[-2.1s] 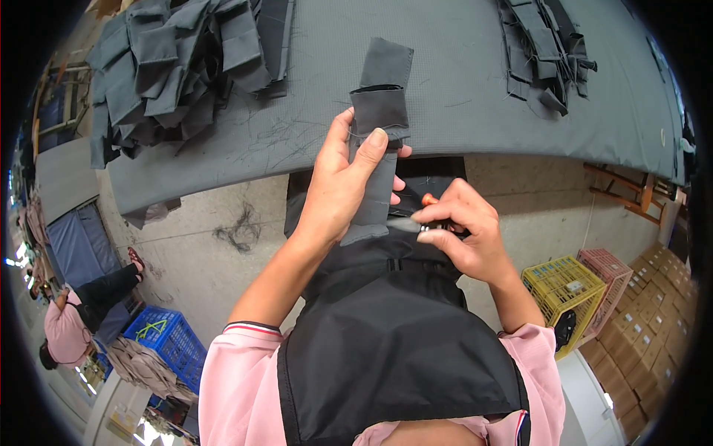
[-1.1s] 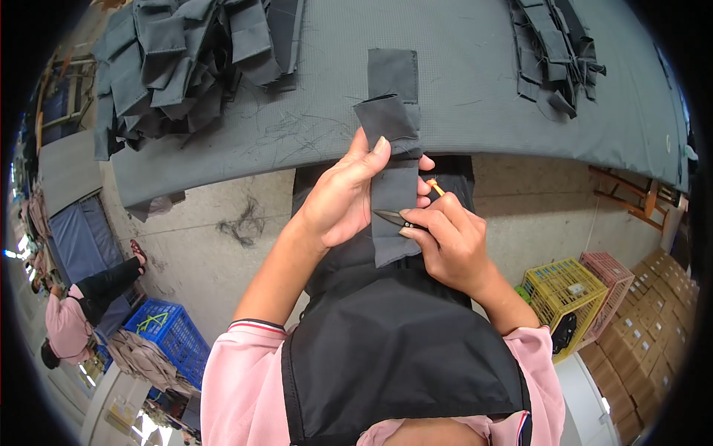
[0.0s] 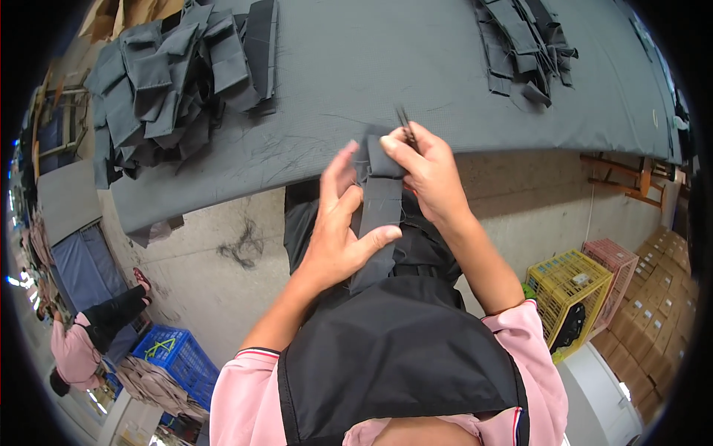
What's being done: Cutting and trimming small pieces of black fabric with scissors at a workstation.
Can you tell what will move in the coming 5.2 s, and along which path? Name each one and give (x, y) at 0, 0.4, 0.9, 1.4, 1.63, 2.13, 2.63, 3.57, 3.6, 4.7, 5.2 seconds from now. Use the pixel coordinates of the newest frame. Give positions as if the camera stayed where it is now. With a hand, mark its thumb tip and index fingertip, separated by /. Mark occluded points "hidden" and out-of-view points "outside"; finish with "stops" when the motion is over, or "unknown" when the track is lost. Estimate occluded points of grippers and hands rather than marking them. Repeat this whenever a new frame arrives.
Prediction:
black thread snips with orange cord: (410, 134) (418, 187) (417, 204) (403, 211) (395, 207) (429, 222) (384, 249) (412, 174) (410, 176) (384, 183) (415, 183)
dark gray sewn fabric strip: (380, 201) (361, 213) (364, 211) (368, 211) (369, 213) (340, 189) (355, 181) (354, 170) (354, 170) (350, 179) (365, 182)
left hand: (398, 227)/(377, 194) (376, 212)/(363, 192) (376, 216)/(368, 193) (388, 249)/(371, 198) (390, 263)/(366, 206) (322, 148)/(322, 167) (326, 119)/(348, 127) (353, 165)/(341, 174) (353, 164)/(341, 173) (362, 182)/(346, 184) (368, 180)/(346, 189)
right hand: (385, 139)/(388, 147) (403, 192)/(413, 173) (412, 211)/(411, 193) (402, 218)/(405, 196) (394, 220)/(392, 197) (409, 230)/(417, 199) (371, 228)/(366, 215) (402, 178)/(415, 152) (401, 180)/(412, 155) (384, 189)/(389, 166) (401, 190)/(411, 165)

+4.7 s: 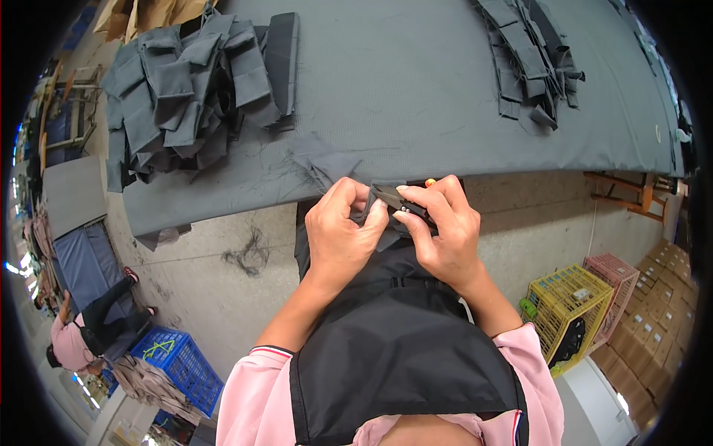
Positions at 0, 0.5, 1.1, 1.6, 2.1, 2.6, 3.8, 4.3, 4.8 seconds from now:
black thread snips with orange cord: (401, 204) (429, 205) (420, 191) (420, 197) (457, 196) (424, 221) (402, 229) (396, 229) (435, 224)
dark gray sewn fabric strip: (368, 198) (382, 202) (381, 210) (362, 199) (367, 203) (372, 202) (386, 213) (384, 212) (379, 211)
left hand: (379, 202)/(365, 203) (385, 200)/(364, 207) (362, 186)/(361, 204) (352, 172)/(366, 175) (357, 177)/(370, 178) (365, 172)/(365, 187) (381, 191)/(386, 188) (381, 189)/(386, 189) (378, 184)/(385, 183)
right hand: (400, 210)/(407, 189) (416, 211)/(427, 188) (389, 191)/(396, 179) (410, 203)/(415, 187) (435, 204)/(437, 211) (417, 226)/(427, 204) (408, 237)/(406, 221) (404, 238)/(406, 223) (424, 232)/(435, 211)

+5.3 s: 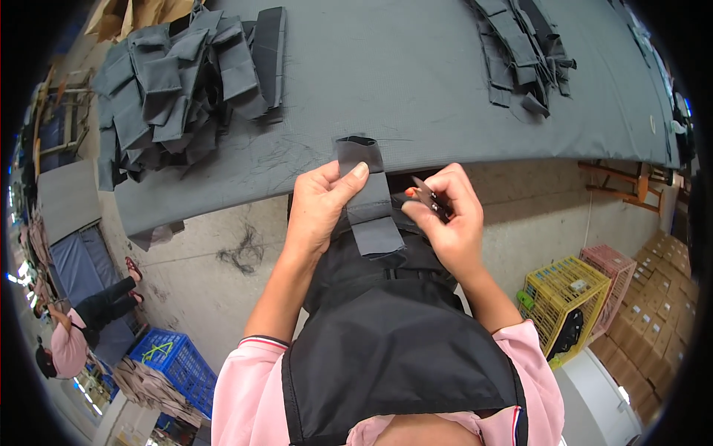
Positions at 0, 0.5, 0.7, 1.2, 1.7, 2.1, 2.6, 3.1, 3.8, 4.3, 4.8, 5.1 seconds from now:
black thread snips with orange cord: (430, 198) (421, 210) (444, 210) (458, 182) (516, 46) (495, 52) (455, 143) (412, 142) (403, 156) (405, 182) (399, 182) (407, 182)
dark gray sewn fabric strip: (369, 197) (376, 198) (369, 199) (268, 127) hidden hidden hidden hidden hidden hidden hidden hidden
dark gray sewn fabric strip: hidden hidden hidden hidden (499, 37) (484, 39) (380, 112) (378, 142) (367, 187) (366, 197) stops
left hand: (368, 169)/(374, 170) (374, 165)/(373, 178) (338, 164)/(347, 174) (264, 139)/(274, 128) (235, 88)/(226, 77) (382, 97)/(386, 90) (409, 131)/(379, 97) (399, 174)/(377, 122) (349, 140)/(367, 164) (353, 140)/(351, 177) stops
right hand: (403, 208)/(419, 198) (414, 214)/(427, 203) (424, 216)/(442, 194) (445, 161)/(430, 163) (502, 43)/(522, 32) (494, 59)/(508, 55) (422, 141)/(425, 146) (392, 150)/(395, 125) (394, 188)/(381, 160) (402, 191)/(403, 162) (398, 191)/(400, 165) (403, 191)/(406, 165)

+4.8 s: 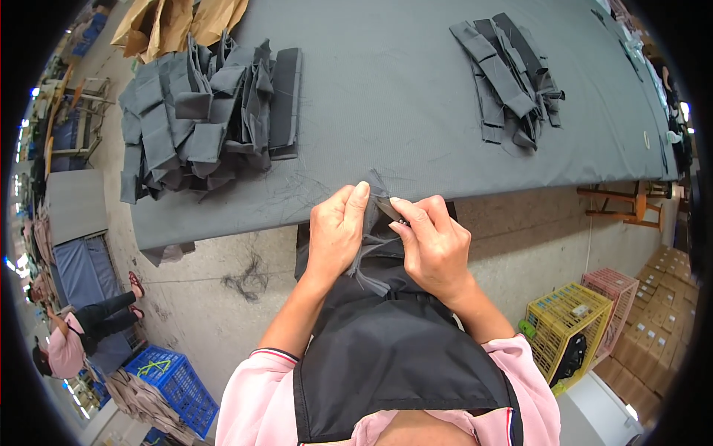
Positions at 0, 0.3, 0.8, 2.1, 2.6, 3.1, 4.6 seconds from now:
black thread snips with orange cord: (399, 216) (405, 216) (396, 216) (399, 233) (389, 238) (401, 227) (399, 231)
dark gray sewn fabric strip: (373, 232) (371, 232) (373, 228) (362, 249) (359, 254) (361, 251) (366, 188)
left hand: (362, 184)/(354, 214) (360, 184)/(352, 213) (365, 189)/(357, 207) (370, 198)/(374, 225) (372, 205)/(375, 229) (370, 201)/(377, 226) (371, 228)/(361, 194)
right hand: (398, 224)/(399, 201) (403, 224)/(404, 201) (400, 227)/(401, 207) (407, 237)/(400, 224) (399, 243)/(392, 229) (408, 236)/(402, 221) (406, 242)/(408, 225)

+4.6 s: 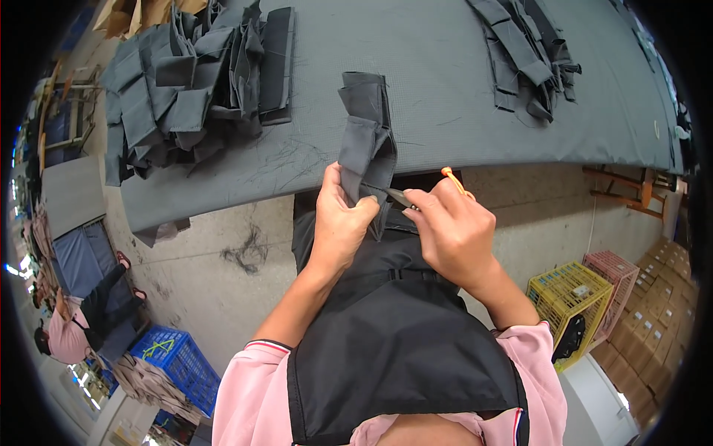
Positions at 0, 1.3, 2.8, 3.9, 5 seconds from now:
black thread snips with orange cord: (405, 201) (396, 190) (400, 193) (394, 193) (385, 175)
dark gray sewn fabric strip: (369, 153) (366, 155) (365, 159) (365, 159) (333, 150)
left hand: (374, 197)/(363, 160) (373, 203)/(364, 167) (374, 206)/(367, 166) (372, 206)/(365, 168) (345, 161)/(351, 142)
right hand: (413, 214)/(416, 194) (399, 200)/(402, 184) (404, 203)/(407, 181) (396, 203)/(396, 180) (373, 193)/(384, 178)

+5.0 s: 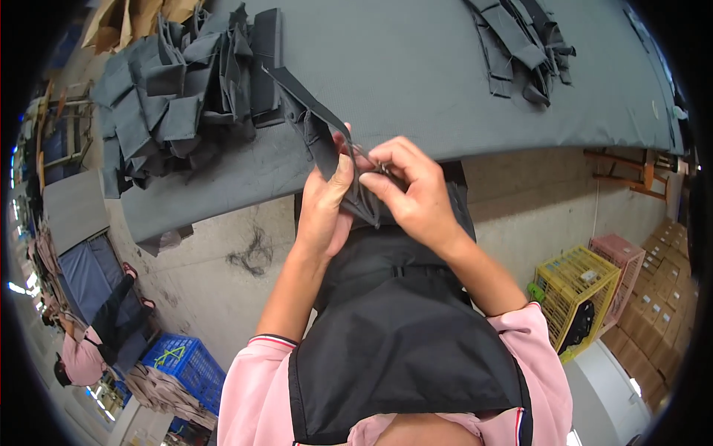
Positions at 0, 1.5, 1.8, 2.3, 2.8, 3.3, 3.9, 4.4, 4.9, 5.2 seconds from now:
black thread snips with orange cord: (382, 168) (380, 220) (393, 214) (379, 199) (412, 187) (400, 194) (415, 204) (365, 213) (374, 213) (368, 207)
dark gray sewn fabric strip: (329, 147) (341, 156) (339, 152) (345, 157) (346, 152) (350, 154) (344, 170) (358, 162) (358, 163) (371, 162)
left hand: (340, 157)/(346, 137) (314, 144)/(351, 128) (315, 149)/(350, 129) (323, 160)/(358, 138) (325, 160)/(347, 143) (327, 165)/(351, 151) (330, 174)/(357, 157) (352, 171)/(382, 157) (354, 175)/(392, 162) (351, 183)/(371, 180)
right hand: (371, 188)/(381, 172) (382, 229)/(389, 213) (385, 217)/(392, 200) (380, 208)/(387, 192) (403, 192)/(416, 174) (396, 201)/(407, 183) (400, 212)/(411, 191) (360, 220)/(368, 197) (367, 223)/(376, 198) (377, 208)/(360, 184)

